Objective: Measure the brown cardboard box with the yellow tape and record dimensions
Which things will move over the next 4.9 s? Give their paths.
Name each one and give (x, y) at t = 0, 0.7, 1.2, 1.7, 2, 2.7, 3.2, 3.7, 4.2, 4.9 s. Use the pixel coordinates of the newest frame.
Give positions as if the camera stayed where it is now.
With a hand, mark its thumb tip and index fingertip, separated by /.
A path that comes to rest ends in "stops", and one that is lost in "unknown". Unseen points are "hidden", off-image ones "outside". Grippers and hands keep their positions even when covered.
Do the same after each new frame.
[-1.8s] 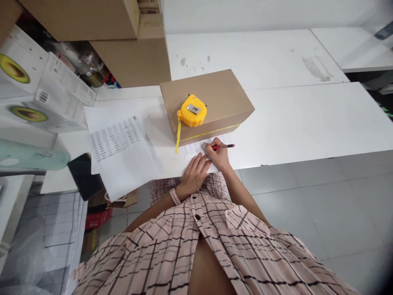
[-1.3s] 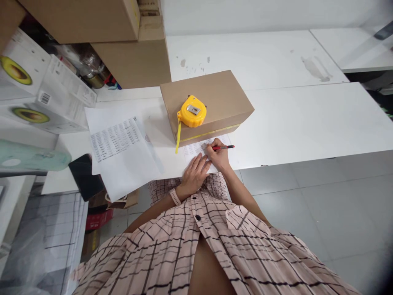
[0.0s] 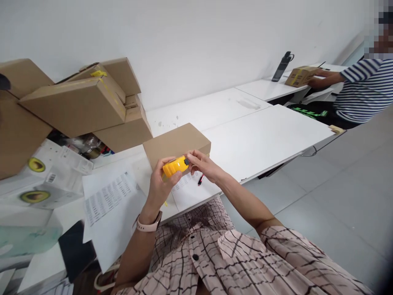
yellow tape measure: (176, 166) (125, 166) (134, 165) (136, 162) (137, 171) (201, 175) (173, 196) (141, 171) (167, 168) (191, 179)
brown cardboard box with yellow tape stripe: (177, 146) (177, 146) (177, 146) (177, 146) (177, 146) (177, 146) (177, 146) (172, 154) (167, 141) (165, 143)
left hand: (180, 171)/(174, 162) (122, 162)/(126, 162) (131, 162)/(136, 160) (129, 160)/(136, 159) (135, 175)/(136, 169) (197, 171)/(197, 170) (178, 204)/(168, 181) (147, 174)/(137, 163) (172, 172)/(165, 159) (195, 180)/(189, 172)
right hand: (187, 157)/(186, 161) (201, 126)/(206, 130) (191, 133)/(197, 136) (191, 133)/(200, 136) (194, 121)/(200, 127) (167, 132)/(171, 136) (194, 112)/(189, 117) (192, 133)/(193, 129) (181, 117)/(179, 122) (169, 115)/(178, 122)

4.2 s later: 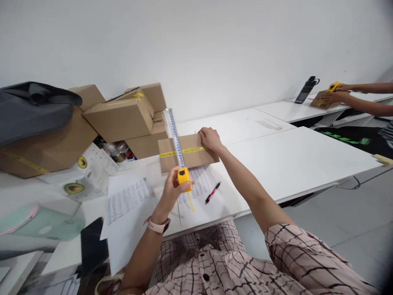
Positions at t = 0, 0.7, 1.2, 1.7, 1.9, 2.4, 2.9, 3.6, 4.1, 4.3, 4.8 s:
yellow tape measure: (184, 178) (205, 193) (207, 193) (207, 193) (204, 197) (193, 220) (203, 232) (182, 169) (184, 164) stops
brown cardboard box with yellow tape stripe: (188, 152) (185, 154) (184, 153) (184, 153) (184, 154) (190, 167) stops
red and black pen: (212, 193) (212, 193) (212, 193) (212, 193) (212, 193) (212, 193) (212, 193) (215, 193) (220, 196) (225, 191) (217, 198)
left hand: (190, 182)/(184, 169) (211, 194)/(205, 185) (214, 196)/(206, 185) (214, 196)/(205, 184) (209, 203)/(201, 187) (202, 230)/(191, 208) (207, 248)/(202, 217) (190, 177)/(183, 160) (196, 176)/(187, 157) (197, 185)/(192, 170) (211, 225)/(209, 208)
right hand: (201, 132)/(199, 136) (191, 130)/(197, 136) (191, 130)/(197, 135) (191, 130)/(198, 135) (192, 129)/(198, 136) (203, 157)/(206, 155) (236, 159)/(224, 166) (211, 190)/(215, 190) (222, 189)/(219, 188) (231, 192)/(228, 187) (205, 190)/(203, 194)

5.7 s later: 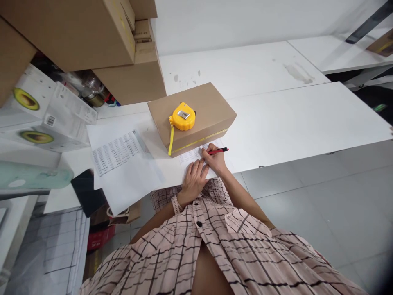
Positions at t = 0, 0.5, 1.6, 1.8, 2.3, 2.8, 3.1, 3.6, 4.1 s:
yellow tape measure: (184, 117) (184, 117) (184, 117) (184, 117) (184, 117) (184, 117) (184, 117) (182, 117) (202, 133)
red and black pen: (216, 151) (217, 151) (217, 150) (217, 151) (217, 151) (217, 151) (229, 155) (229, 161) (229, 161)
left hand: (207, 179)/(207, 164) (207, 179)/(208, 164) (207, 178)/(208, 164) (207, 178)/(208, 164) (207, 178)/(207, 164) (207, 178)/(207, 164) (207, 179)/(207, 164) (191, 133)/(177, 116) (205, 136)/(199, 121)
right hand: (202, 149)/(208, 155) (204, 149)/(210, 155) (205, 150)/(211, 154) (205, 150)/(211, 154) (206, 149)/(212, 153) (206, 149)/(212, 154) (215, 145)/(219, 151) (230, 149)/(225, 140) (234, 120)/(219, 124)

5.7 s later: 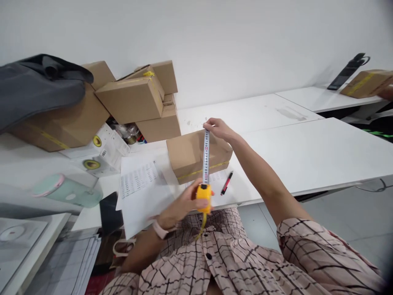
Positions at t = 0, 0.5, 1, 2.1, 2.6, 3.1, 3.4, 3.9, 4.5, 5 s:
yellow tape measure: (204, 197) (218, 177) (187, 192) (206, 186) (211, 188) (176, 192) (164, 174) (169, 179) (206, 211) (188, 140)
brown cardboard box with yellow tape stripe: (198, 156) (198, 156) (198, 156) (200, 142) (198, 144) (200, 147) (201, 156) (198, 152) stops
left hand: (210, 200)/(211, 183) (221, 171)/(222, 171) (198, 197)/(186, 175) (213, 189)/(209, 176) (219, 195)/(213, 181) (183, 200)/(174, 175) (162, 173)/(163, 166) (174, 179)/(165, 170) (209, 228)/(206, 192) (196, 151)/(188, 132)
right hand: (204, 124)/(207, 128) (193, 133)/(197, 135) (226, 114)/(220, 120) (215, 124)/(209, 123) (214, 127)/(203, 123) (218, 128)/(221, 113) (225, 142)/(229, 130) (223, 151)/(228, 145) (240, 176)/(234, 173) (223, 178)/(230, 176)

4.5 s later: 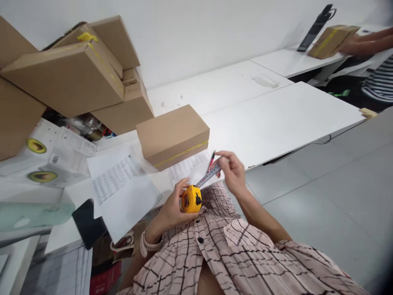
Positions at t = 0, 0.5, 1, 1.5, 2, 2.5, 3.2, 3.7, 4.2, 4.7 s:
yellow tape measure: (192, 199) (160, 127) stops
red and black pen: (211, 161) (211, 164) (222, 163) (209, 163) (208, 161) (207, 162) (209, 161) stops
left hand: (197, 214)/(189, 180) (171, 139)/(157, 118) (203, 188)/(201, 176) (204, 187)/(205, 175) stops
right hand: (219, 159)/(214, 156) (206, 161)/(213, 156) (218, 165)/(216, 159) (194, 162)/(199, 165) (197, 162)/(203, 165) (196, 162)/(203, 166) (197, 162)/(204, 165) stops

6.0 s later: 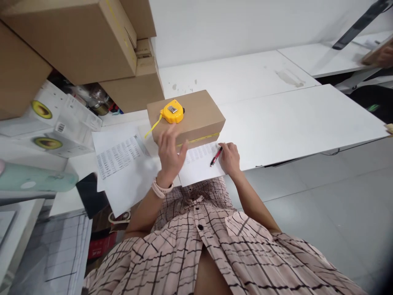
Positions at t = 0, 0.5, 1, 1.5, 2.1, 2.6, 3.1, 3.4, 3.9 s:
yellow tape measure: (173, 112) (198, 134) (132, 120) (136, 123) (195, 164) (198, 143) (154, 160) (148, 141) (193, 152)
left hand: (187, 142)/(182, 133) (200, 135)/(192, 122) (126, 115)/(127, 115) (129, 117)/(132, 119) (195, 164)/(197, 153) (200, 136)/(202, 137) (165, 162)/(150, 149) (154, 141)/(147, 132) (201, 156)/(192, 142)
right hand: (224, 152)/(218, 146) (224, 131)/(217, 128) (221, 97)/(225, 96) (208, 103)/(212, 108) (187, 91)/(189, 95) (178, 94)/(180, 100) (228, 86)/(219, 94) (210, 97)/(210, 99) (200, 79)/(194, 90)

